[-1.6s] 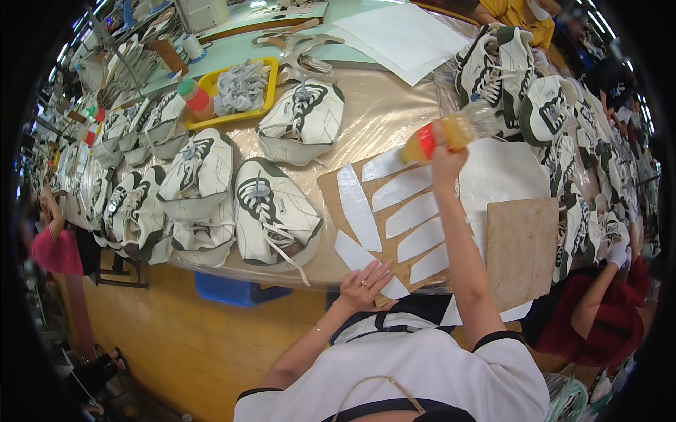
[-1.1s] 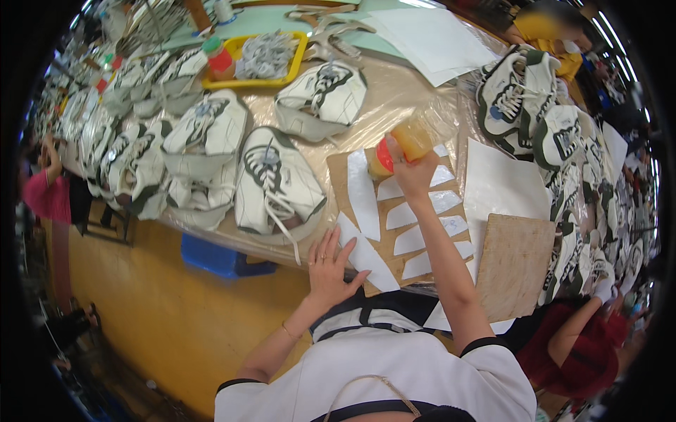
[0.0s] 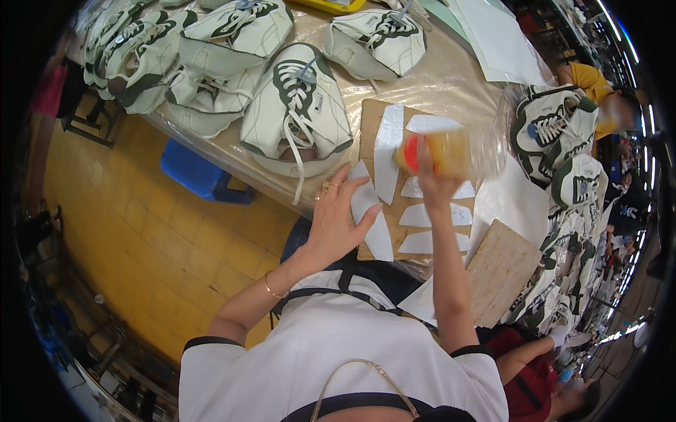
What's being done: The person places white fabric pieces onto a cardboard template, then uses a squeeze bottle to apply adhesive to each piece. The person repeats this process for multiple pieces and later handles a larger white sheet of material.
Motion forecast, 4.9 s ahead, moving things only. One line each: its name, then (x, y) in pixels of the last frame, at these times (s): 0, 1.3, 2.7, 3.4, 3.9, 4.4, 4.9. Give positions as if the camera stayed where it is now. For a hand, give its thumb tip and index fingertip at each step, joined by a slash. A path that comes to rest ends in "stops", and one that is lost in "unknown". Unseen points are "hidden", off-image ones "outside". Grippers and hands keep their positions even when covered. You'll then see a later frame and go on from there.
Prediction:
plastic glue bottle with red label: (449, 154) (429, 182) (447, 222) (426, 167) (441, 175) (428, 202) (433, 231)
long white fabric strip: (372, 213) (374, 226) (378, 213) (379, 218) (385, 224) (387, 226) (390, 235)
left hand: (373, 209)/(362, 177) (350, 182)/(348, 169) (362, 174)/(359, 157) (349, 168)/(356, 153) (356, 182)/(352, 157) (357, 191)/(353, 158) (358, 191)/(352, 156)
right hand: (416, 144)/(425, 143) (393, 183)/(402, 176) (403, 224)/(418, 210) (379, 162)/(395, 155) (402, 164)/(417, 159) (382, 192)/(396, 183) (389, 217)/(400, 205)

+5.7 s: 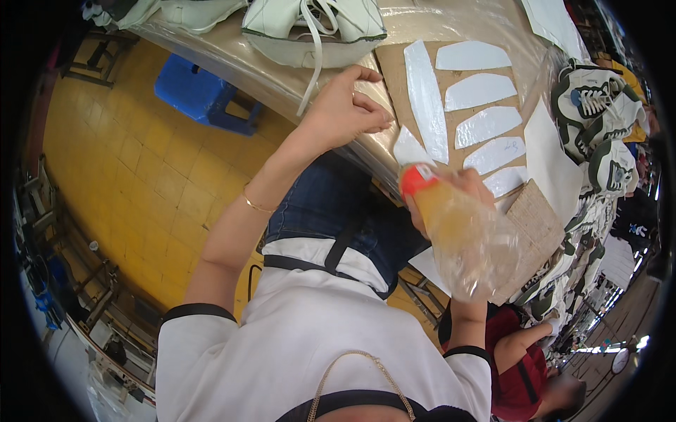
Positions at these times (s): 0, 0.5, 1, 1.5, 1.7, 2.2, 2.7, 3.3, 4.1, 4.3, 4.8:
plastic glue bottle with red label: (456, 224) (497, 186) (483, 241) (452, 264) (502, 264) (499, 262) (508, 242) (508, 246) (502, 236) (501, 238) (507, 233)
cardboard board covered with white strips: (454, 129) (454, 129) (454, 129) (454, 129) (454, 129) (454, 129) (454, 129) (454, 129) (458, 120) (466, 122) (474, 14)
long white fabric strip: (421, 169) (437, 182) (455, 195) (472, 200) (483, 206) (499, 218) (504, 227) (504, 239) (504, 239) (496, 248) (570, 228)
left hand: (387, 116)/(380, 83) (394, 146)/(385, 128) (397, 156)/(386, 138) (398, 167)/(386, 153) (396, 166)/(384, 154) (395, 164)/(380, 153) (392, 160)/(375, 152) (383, 162)/(372, 156) (424, 52)/(427, 59) (445, 54)/(445, 64) outside
right hand: (412, 186)/(435, 167) (466, 170)/(481, 161) (448, 218)/(472, 202) (439, 224)/(456, 216) (484, 231)/(494, 232) (479, 229)/(493, 228) (494, 214)/(502, 216) (501, 222)/(503, 225) (516, 236)/(509, 224) stops

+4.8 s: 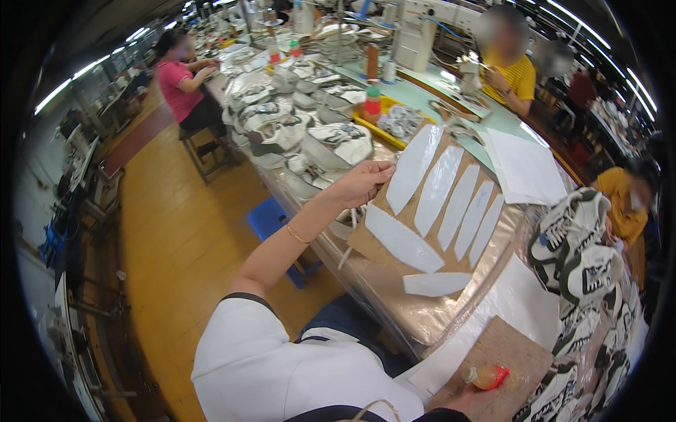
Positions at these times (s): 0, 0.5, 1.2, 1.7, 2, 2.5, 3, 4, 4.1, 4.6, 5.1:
plastic glue bottle with red label: (496, 377) (503, 374) (500, 396) (505, 411) (508, 408) outside outside (524, 292) stops
cardboard board covered with white strips: (430, 211) (325, 141) (264, 242) (273, 231) (281, 234) stops
long white fabric strip: (437, 284) (373, 189) (273, 262) (284, 249) stops
plain brown cardboard board: (496, 371) (496, 371) (496, 371) (496, 371) (496, 371) (505, 345) (453, 278) (446, 270) stops
curved white fabric strip: hidden hidden hidden hidden hidden hidden (474, 384) (474, 384) (474, 384) (472, 385) (493, 395)
left hand: (393, 169)/(406, 174) (245, 163)/(255, 151) (237, 259)/(242, 257) (260, 233)/(260, 231) (387, 297)/(394, 283) (492, 290)/(490, 289) (439, 237)/(451, 212) (437, 365)/(462, 351) (440, 367)/(466, 350) stops
right hand: (508, 378)/(503, 369) (516, 377)/(511, 366) (512, 401)/(508, 386) outside/(512, 403) outside/(507, 404) outside outside (464, 370)/(474, 363) (451, 377)/(463, 368) (450, 379)/(462, 371) (482, 399)/(487, 392)

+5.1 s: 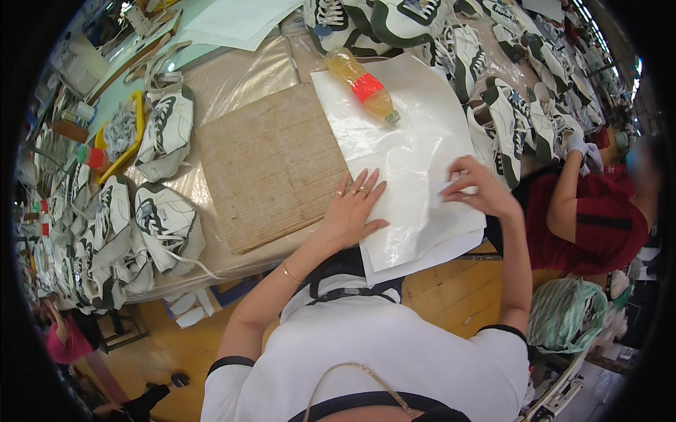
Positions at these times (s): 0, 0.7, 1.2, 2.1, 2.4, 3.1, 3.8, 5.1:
curved white fabric strip: (456, 188) (566, 171) (305, 189) (286, 158) (268, 118) (276, 107) (277, 106) (263, 106)
left hand: (385, 223)/(383, 183) (390, 224)/(386, 185) (272, 198)/(281, 179) (288, 153)/(278, 132) (241, 112)/(245, 105) (245, 108)/(247, 115) (245, 112)/(244, 115) (327, 192)/(325, 164)
right hand: (452, 203)/(447, 195) (596, 156)/(591, 141) (376, 190)/(365, 157) (292, 156)/(299, 113) (305, 113)/(308, 122) (303, 96)/(316, 98) (304, 94)/(319, 91) (423, 214)/(429, 204)

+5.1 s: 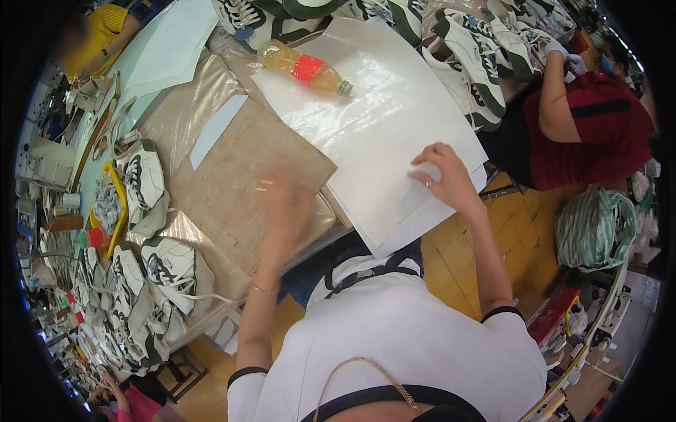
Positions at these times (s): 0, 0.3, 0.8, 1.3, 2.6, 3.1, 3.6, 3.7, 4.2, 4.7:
curved white fabric strip: (420, 194) (420, 194) (426, 184) (502, 126) (414, 191) (422, 187) (428, 186) stops
large glossy white sheet: (375, 129) (375, 129) (375, 129) (375, 129) (375, 129) (375, 129) (375, 129) (375, 129) (376, 128) (398, 126)
left hand: (306, 186)/(294, 160) (371, 237)/(385, 208) (361, 227)/(384, 207) (360, 229)/(389, 204) (424, 154)/(438, 140) (422, 156)/(436, 141) (426, 158)/(437, 141) (425, 157)/(437, 140) (423, 155)/(436, 140) (455, 171)/(461, 159)
right hand: (411, 175)/(414, 163) (402, 226)/(400, 209) (405, 220)/(406, 208) (546, 115)/(540, 112) (448, 165)/(455, 163) (442, 164)/(446, 163) (449, 165)/(452, 164) (448, 164)/(452, 163) (455, 162)/(454, 160) (469, 162)/(462, 156)

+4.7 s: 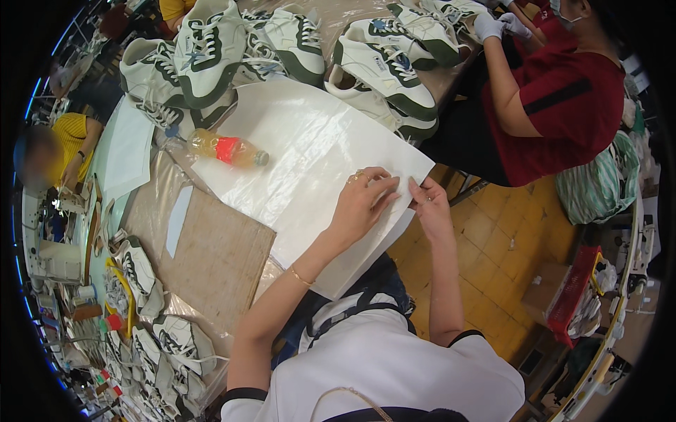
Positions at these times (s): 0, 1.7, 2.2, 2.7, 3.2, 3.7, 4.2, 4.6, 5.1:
curved white fabric strip: (378, 224) (368, 237) (374, 234) (374, 231) (360, 259) (273, 258) (290, 258) (280, 259) (263, 259)
large glossy white sheet: (317, 177) (315, 181) (317, 170) (318, 171) (321, 172) (316, 157) stops
left hand: (394, 198)/(396, 184) (375, 221)/(380, 218) (370, 239)/(377, 237) (368, 248)/(372, 248) (354, 298)/(354, 301) (213, 264)/(212, 252) (260, 281)/(269, 262) (255, 280)/(260, 267) (256, 282)/(257, 277)
right hand: (409, 181)/(402, 177) (403, 189)/(395, 188) (413, 173)/(405, 172) (387, 213)/(386, 209) (406, 180)/(399, 187) (297, 275)/(281, 241) (270, 259)/(261, 240) (271, 259)/(263, 235) (273, 273)/(248, 267)

